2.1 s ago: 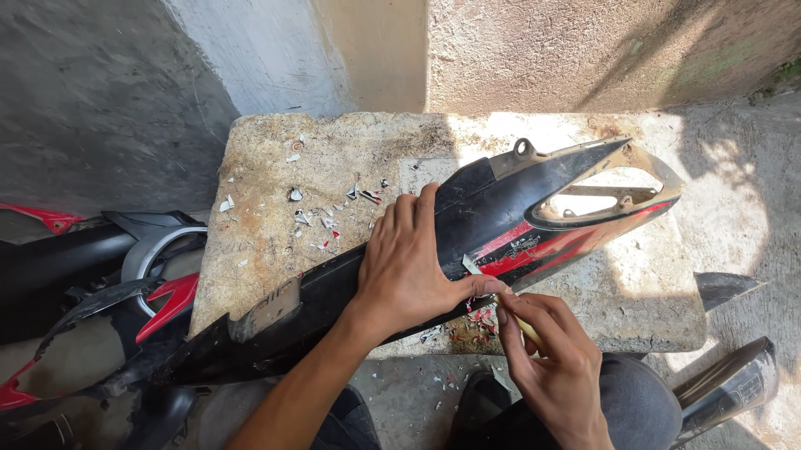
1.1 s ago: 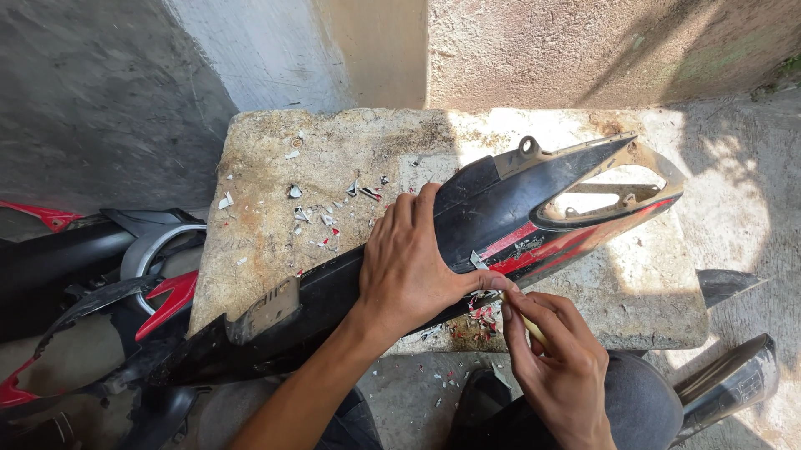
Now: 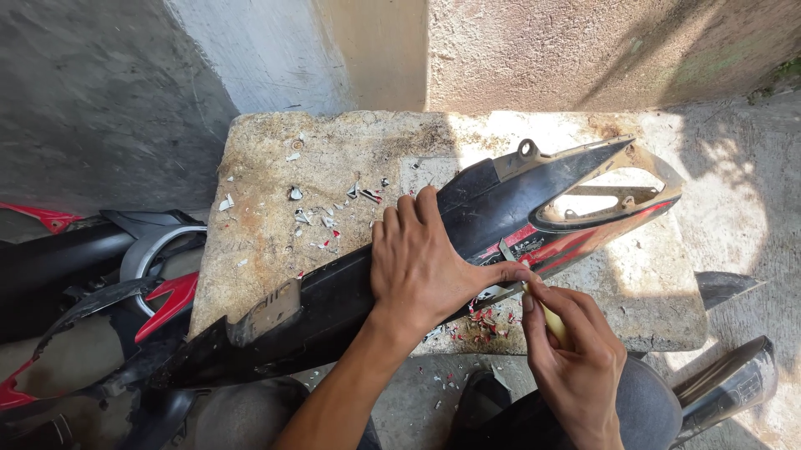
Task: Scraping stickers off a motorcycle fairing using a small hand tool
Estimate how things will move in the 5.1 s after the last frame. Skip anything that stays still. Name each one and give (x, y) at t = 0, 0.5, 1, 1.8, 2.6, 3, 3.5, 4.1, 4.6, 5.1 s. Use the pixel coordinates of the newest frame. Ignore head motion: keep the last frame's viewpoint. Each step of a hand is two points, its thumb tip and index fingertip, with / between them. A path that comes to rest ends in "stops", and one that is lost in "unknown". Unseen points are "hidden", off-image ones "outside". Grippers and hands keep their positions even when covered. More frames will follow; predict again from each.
black motorcycle fairing with red stickers: (458, 243) (452, 247) (456, 244) (454, 245) (459, 245) (458, 243) (461, 241) (474, 246) stops
yellow-handled craft knife: (537, 300) (513, 311) (523, 308) (519, 305) (534, 305) (538, 304) (541, 302) stops
left hand: (528, 276)/(426, 200) (507, 291)/(436, 188) (517, 287)/(432, 190) (512, 274)/(436, 188) (527, 277)/(436, 198) (535, 279)/(433, 212) (540, 272)/(430, 214) (538, 287)/(460, 173) (542, 289)/(466, 172) (541, 284)/(467, 176)
right hand: (530, 305)/(533, 284) (503, 313)/(503, 293) (513, 312)/(515, 290) (509, 307)/(509, 284) (523, 307)/(525, 281) (526, 305)/(531, 285) (530, 307)/(537, 287) (529, 306)/(523, 282) (528, 308)/(522, 284) (533, 306)/(534, 285)

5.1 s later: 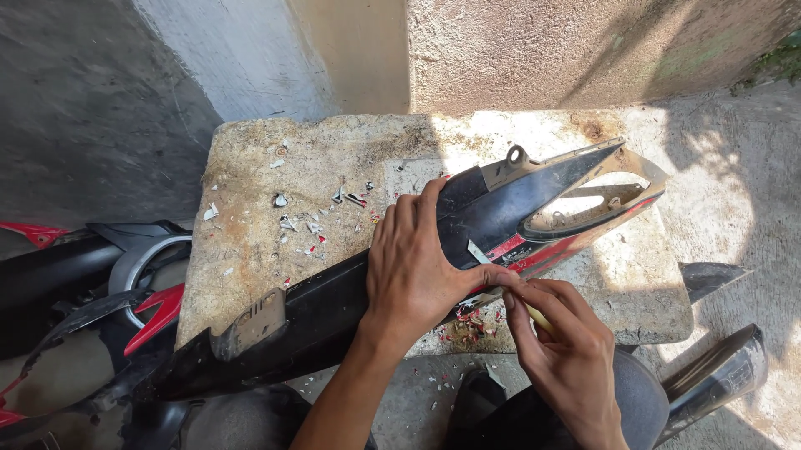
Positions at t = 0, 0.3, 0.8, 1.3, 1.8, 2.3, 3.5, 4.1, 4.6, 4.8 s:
left hand: (518, 284)/(440, 178) (515, 283)/(438, 178) (517, 281)/(435, 179) (522, 279)/(431, 182) (530, 278)/(428, 190) (533, 268)/(419, 194) (511, 291)/(437, 175) (523, 289)/(436, 176) (524, 281)/(431, 170) (512, 289)/(426, 174)

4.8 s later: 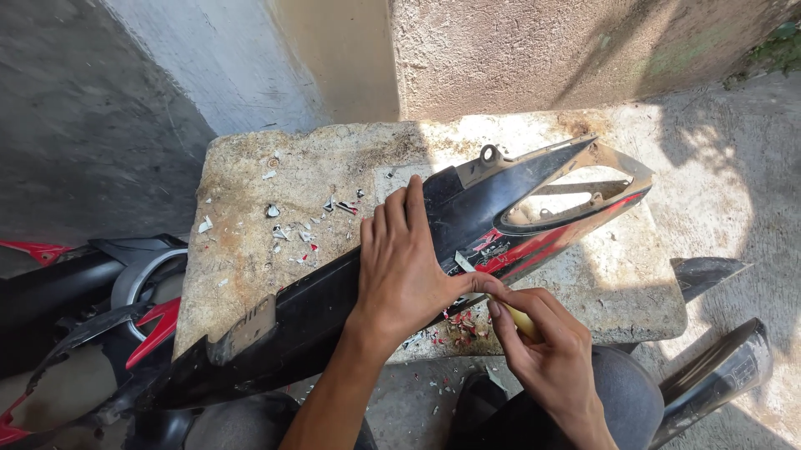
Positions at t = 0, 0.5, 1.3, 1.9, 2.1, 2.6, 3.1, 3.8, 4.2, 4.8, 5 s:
yellow-handled craft knife: (506, 307) (508, 304) (520, 298) (529, 288) (515, 299) (515, 300) (522, 295) (535, 290) (529, 295) stops
left hand: (498, 290)/(410, 179) (500, 290)/(419, 175) (516, 283)/(422, 177) (522, 269)/(416, 173) (511, 279)/(419, 172) (507, 283)/(426, 174) (516, 280)/(427, 177) (533, 264)/(420, 191) (500, 273)/(435, 169) (498, 276)/(445, 177) (500, 276)/(443, 178)
right hand: (496, 311)/(494, 293) (496, 310)/(494, 295) (507, 300)/(505, 280) (519, 290)/(519, 275) (505, 301)/(504, 287) (504, 304)/(503, 286) (511, 301)/(513, 286) (524, 293)/(530, 281) (518, 300)/(519, 282) stops

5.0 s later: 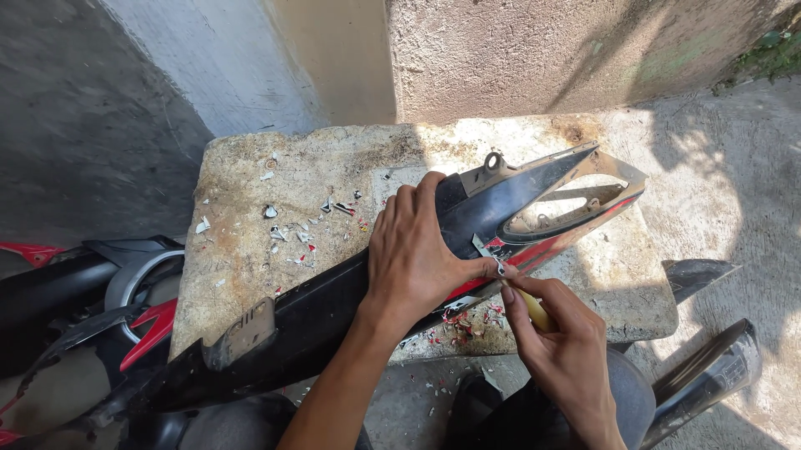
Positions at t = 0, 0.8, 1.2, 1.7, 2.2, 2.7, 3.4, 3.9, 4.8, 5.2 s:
left hand: (495, 276)/(439, 179) (501, 270)/(437, 179) (505, 268)/(432, 174) (511, 268)/(433, 176) (497, 261)/(434, 171) (501, 260)/(439, 178) (499, 268)/(442, 174) (517, 267)/(433, 176) stops
right hand: (509, 298)/(510, 284) (512, 296)/(515, 284) (515, 297)/(519, 285) (512, 300)/(516, 289) (511, 296)/(513, 279) (512, 294)/(516, 276) (513, 305)/(518, 288) (522, 297)/(526, 285) stops

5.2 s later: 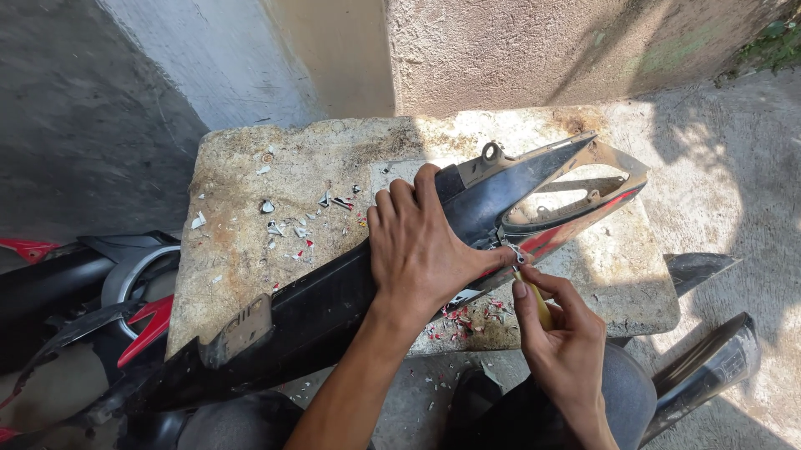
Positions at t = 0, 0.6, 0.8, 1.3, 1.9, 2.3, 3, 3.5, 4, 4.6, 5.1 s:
black motorcycle fairing with red stickers: (454, 236) (453, 239) (453, 239) (452, 242) (448, 240) (417, 253) (387, 249) (385, 249) (382, 250) (391, 250) (393, 252)
yellow-handled craft knife: (529, 286) (525, 288) (525, 287) (522, 290) (547, 267) (525, 249) (499, 245) (487, 246) (481, 248) (437, 310) (442, 309)
left hand: (513, 262)/(428, 173) (505, 260)/(430, 159) (512, 258)/(430, 167) (497, 260)/(435, 166) (498, 235)/(430, 171) (389, 217)/(401, 222) (405, 290)/(372, 192) (403, 273)/(373, 196) (405, 282)/(368, 188) (436, 306)/(372, 194) (430, 295)/(364, 189)
right hand: (518, 293)/(521, 277) (513, 292)/(517, 276) (515, 293)/(519, 275) (510, 296)/(513, 278) (542, 278)/(555, 256) (513, 260)/(523, 227) (475, 252)/(507, 207) (460, 256)/(491, 206) (480, 263)/(487, 237) (434, 318)/(425, 296) (436, 317)/(424, 291)

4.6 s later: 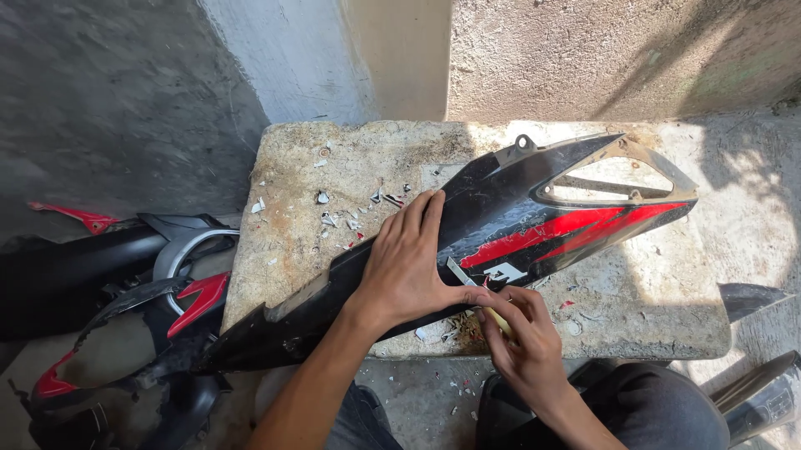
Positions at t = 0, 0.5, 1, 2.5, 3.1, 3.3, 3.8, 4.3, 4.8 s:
yellow-handled craft knife: (489, 310) (495, 308) (493, 305) (492, 305) (490, 307) (491, 307) (495, 305) (502, 304) (508, 302)
left hand: (490, 305)/(436, 192) (483, 295)/(426, 187) (486, 295)/(427, 189) (483, 288)/(430, 196) (483, 288)/(429, 186) (485, 288)/(430, 186) (489, 288)/(432, 186) (496, 290)/(433, 190) (508, 283)/(423, 186)
right hand: (484, 318)/(479, 295) (487, 316)/(479, 289) (486, 313)/(483, 290) (485, 311)/(483, 295) (481, 311)/(480, 291) (483, 310)/(480, 293) (488, 309)/(489, 294) (493, 307)/(495, 293) (498, 304)/(503, 287)

